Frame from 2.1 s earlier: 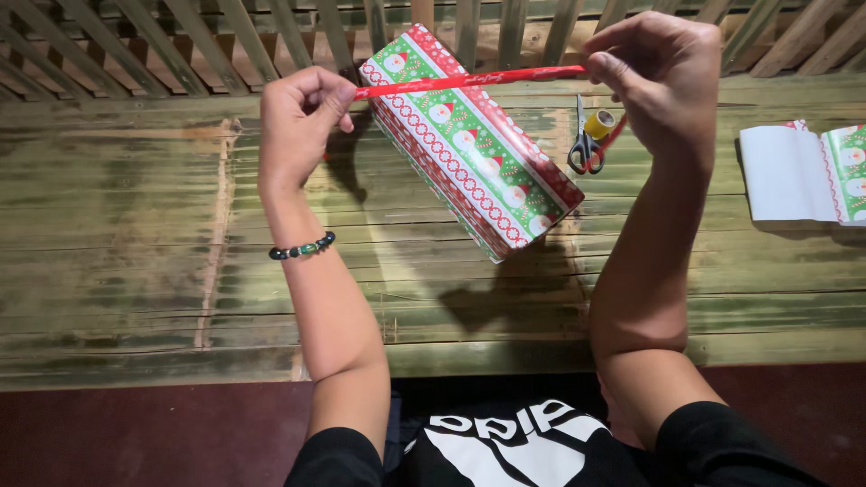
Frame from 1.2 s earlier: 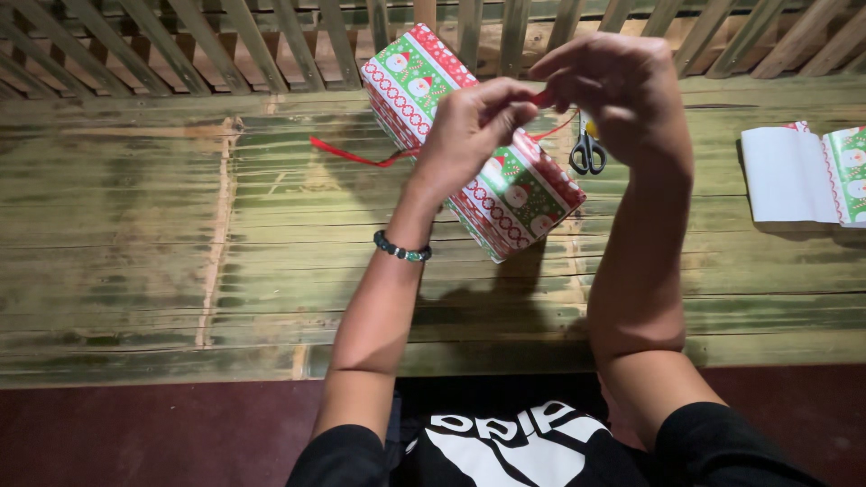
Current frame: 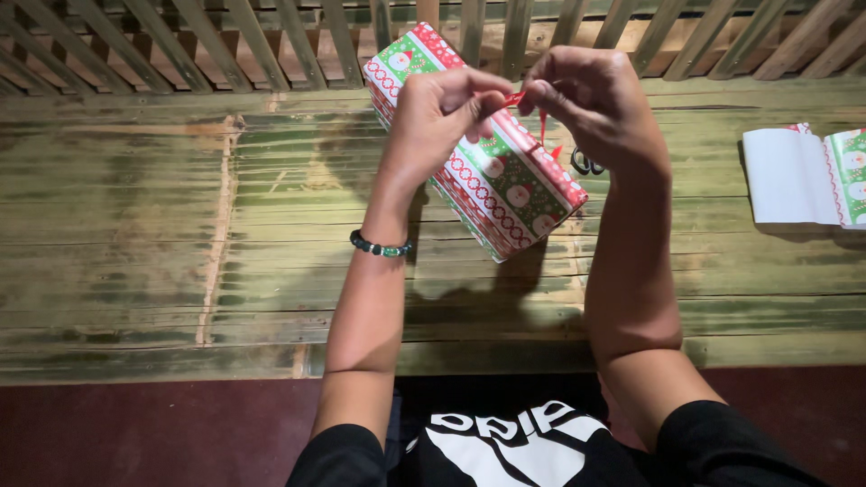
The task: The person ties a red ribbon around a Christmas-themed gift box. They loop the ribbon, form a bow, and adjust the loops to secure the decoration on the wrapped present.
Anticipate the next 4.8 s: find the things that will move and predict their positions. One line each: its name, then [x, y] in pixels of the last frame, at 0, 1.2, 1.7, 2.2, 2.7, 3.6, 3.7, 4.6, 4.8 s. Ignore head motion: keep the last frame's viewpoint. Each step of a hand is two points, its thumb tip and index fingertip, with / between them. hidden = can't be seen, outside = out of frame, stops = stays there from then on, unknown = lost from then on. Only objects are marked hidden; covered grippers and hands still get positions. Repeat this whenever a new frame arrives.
red ribbon: [514, 99] [533, 70] [527, 75] [492, 107] [458, 107] [505, 89] [519, 82] [490, 89] [488, 91]
left hand: [501, 101]/[504, 93] [452, 81]/[464, 84] [434, 89]/[436, 75] [441, 100]/[449, 75] [495, 107]/[490, 94] [424, 75]/[431, 63] [433, 84]/[439, 67] [518, 109]/[496, 33] [515, 114]/[496, 40]
right hand: [528, 87]/[527, 95] [616, 39]/[619, 27] [642, 22]/[637, 24] [548, 96]/[553, 76] [507, 118]/[507, 110] [539, 94]/[540, 94] [545, 90]/[546, 87] [513, 93]/[526, 67] [512, 99]/[522, 73]

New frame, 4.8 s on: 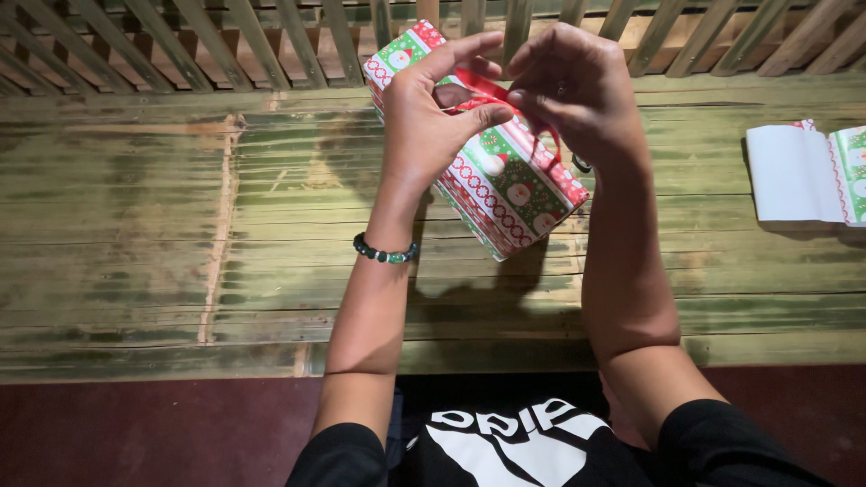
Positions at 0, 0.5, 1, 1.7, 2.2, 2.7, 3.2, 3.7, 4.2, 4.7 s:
red ribbon: [487, 91] [493, 94] [504, 97] [504, 102] [509, 101] [521, 105] [514, 69] [479, 109] [472, 94] [479, 89]
left hand: [513, 114]/[495, 39] [506, 106]/[502, 71] [493, 89]/[489, 82] [514, 116]/[523, 74] [455, 135]/[458, 115] [508, 117]/[511, 103] [487, 93]/[489, 87] [476, 67]/[479, 54] [464, 61]/[461, 48] [463, 55]/[455, 41]
right hand: [511, 98]/[521, 72] [516, 96]/[519, 70] [511, 99]/[518, 87] [509, 106]/[517, 93] [558, 74]/[561, 59] [533, 96]/[537, 70] [563, 52]/[584, 21] [494, 107]/[486, 55] [462, 122]/[475, 35] [465, 116]/[483, 61]

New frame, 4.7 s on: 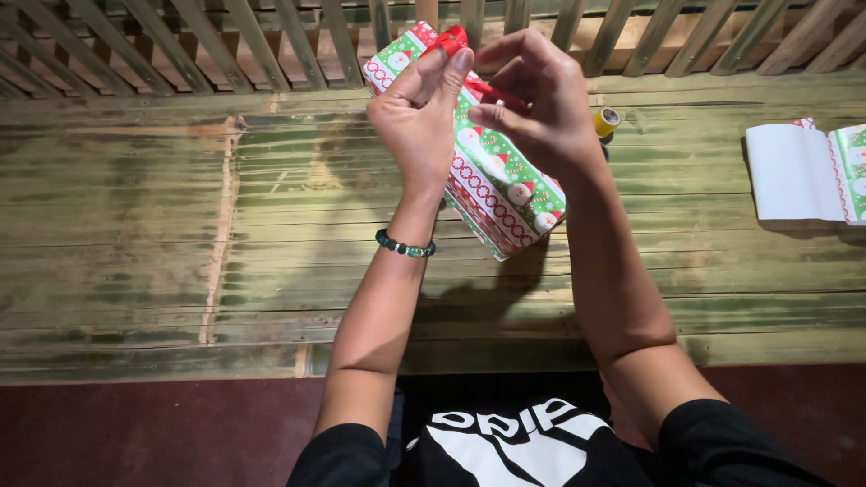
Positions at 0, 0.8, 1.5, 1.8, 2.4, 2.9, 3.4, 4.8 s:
red ribbon: [479, 88] [480, 58] [476, 60] [483, 66] [480, 62] [486, 63] [493, 71] [484, 102]
left hand: [463, 55]/[455, 40] [481, 68]/[475, 54] [482, 71]/[476, 54] [486, 78]/[484, 62] [485, 76]/[480, 58] [485, 83]/[487, 60] [493, 86]/[497, 64] [472, 67]/[464, 46]
right hand: [464, 115]/[483, 60] [487, 88]/[496, 82] [502, 130]/[501, 98] [503, 94]/[498, 78] [493, 107]/[497, 87] [506, 88]/[521, 76] [506, 85]/[521, 72] [508, 83]/[509, 55]

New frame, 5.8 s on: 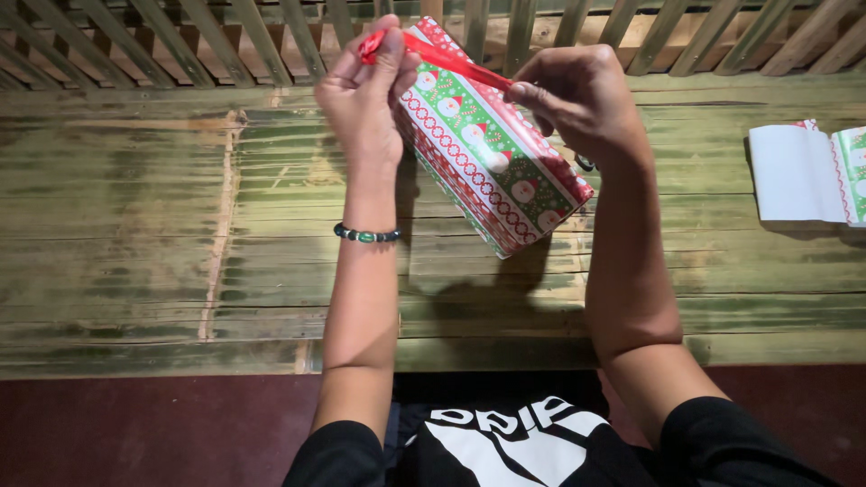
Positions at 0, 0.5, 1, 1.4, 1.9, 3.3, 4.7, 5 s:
red ribbon: [453, 62] [462, 61] [489, 97] [469, 164] [499, 67] [524, 96] [497, 120] [491, 111]
left hand: [394, 36]/[387, 22] [385, 45]/[371, 29] [491, 80]/[499, 55] [513, 125]/[510, 107] [484, 67]/[490, 53] [496, 113]/[486, 105] [501, 110]/[505, 96] [498, 97]/[500, 87]
right hand: [507, 92]/[511, 99] [538, 74]/[533, 72] [507, 95]/[510, 86] [518, 94]/[522, 83] [515, 85]/[530, 75] [529, 97]/[531, 87] [528, 81]/[532, 74] [526, 86]/[531, 76]

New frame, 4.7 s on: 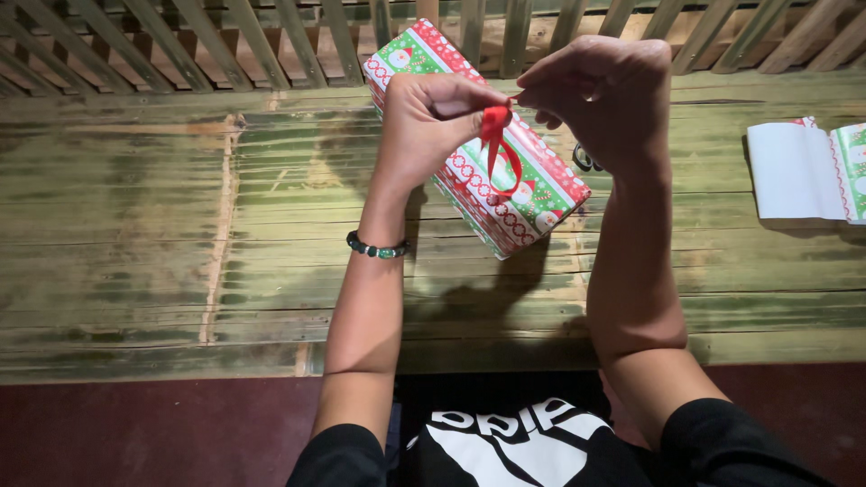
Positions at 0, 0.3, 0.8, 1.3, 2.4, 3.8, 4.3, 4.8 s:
red ribbon: [495, 122] [489, 113] [489, 103] [489, 96] [490, 86] [474, 86] [481, 75] [508, 90]
left hand: [498, 111]/[503, 98] [495, 99]/[497, 88] [489, 91]/[491, 76] [487, 84]/[488, 72] [494, 100]/[483, 49] [421, 74]/[420, 69] [450, 73]/[465, 61] [399, 87]/[433, 63]
right hand: [526, 83]/[530, 76] [524, 87]/[528, 77] [518, 97]/[519, 80] [482, 118]/[483, 60] [496, 87]/[508, 78] [557, 95]/[549, 84] [503, 115]/[497, 75] [528, 81]/[524, 56]

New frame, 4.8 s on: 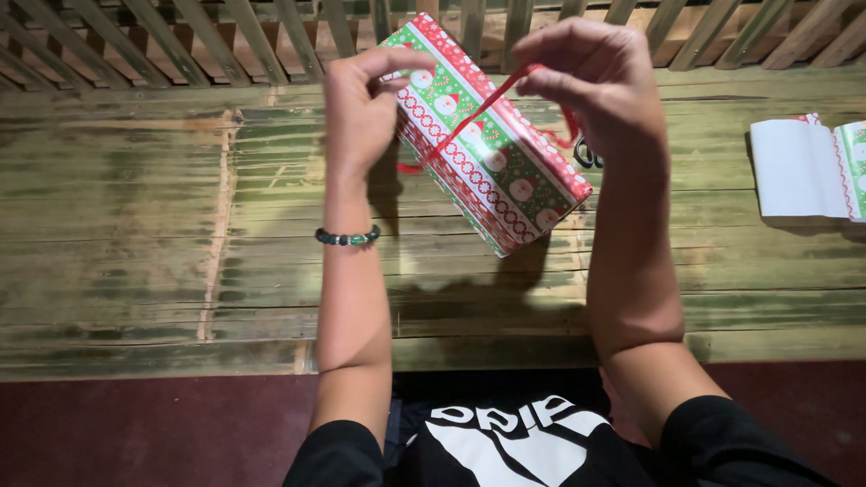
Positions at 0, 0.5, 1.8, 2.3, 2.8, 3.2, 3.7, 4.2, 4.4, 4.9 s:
red ribbon: [507, 85] [514, 58] [495, 93] [499, 89] [509, 65] [487, 47] [519, 48] [468, 73] [475, 74] [500, 74]
left hand: [398, 83]/[432, 58] [494, 72]/[535, 44] [428, 116]/[460, 101] [422, 131]/[466, 107] [464, 92]/[465, 87] [456, 76]/[458, 41] [440, 84]/[458, 67] [442, 50]/[439, 41] [457, 58]/[456, 45] [483, 70]/[487, 54]
right hand: [528, 76]/[523, 50] [548, 55]/[541, 36] [550, 76]/[555, 55] [560, 59]/[563, 46] [566, 48]/[580, 26] [541, 78]/[562, 55] [595, 17]/[626, 14] [531, 141]/[535, 122] [526, 117]/[517, 88] [508, 91]/[505, 58]

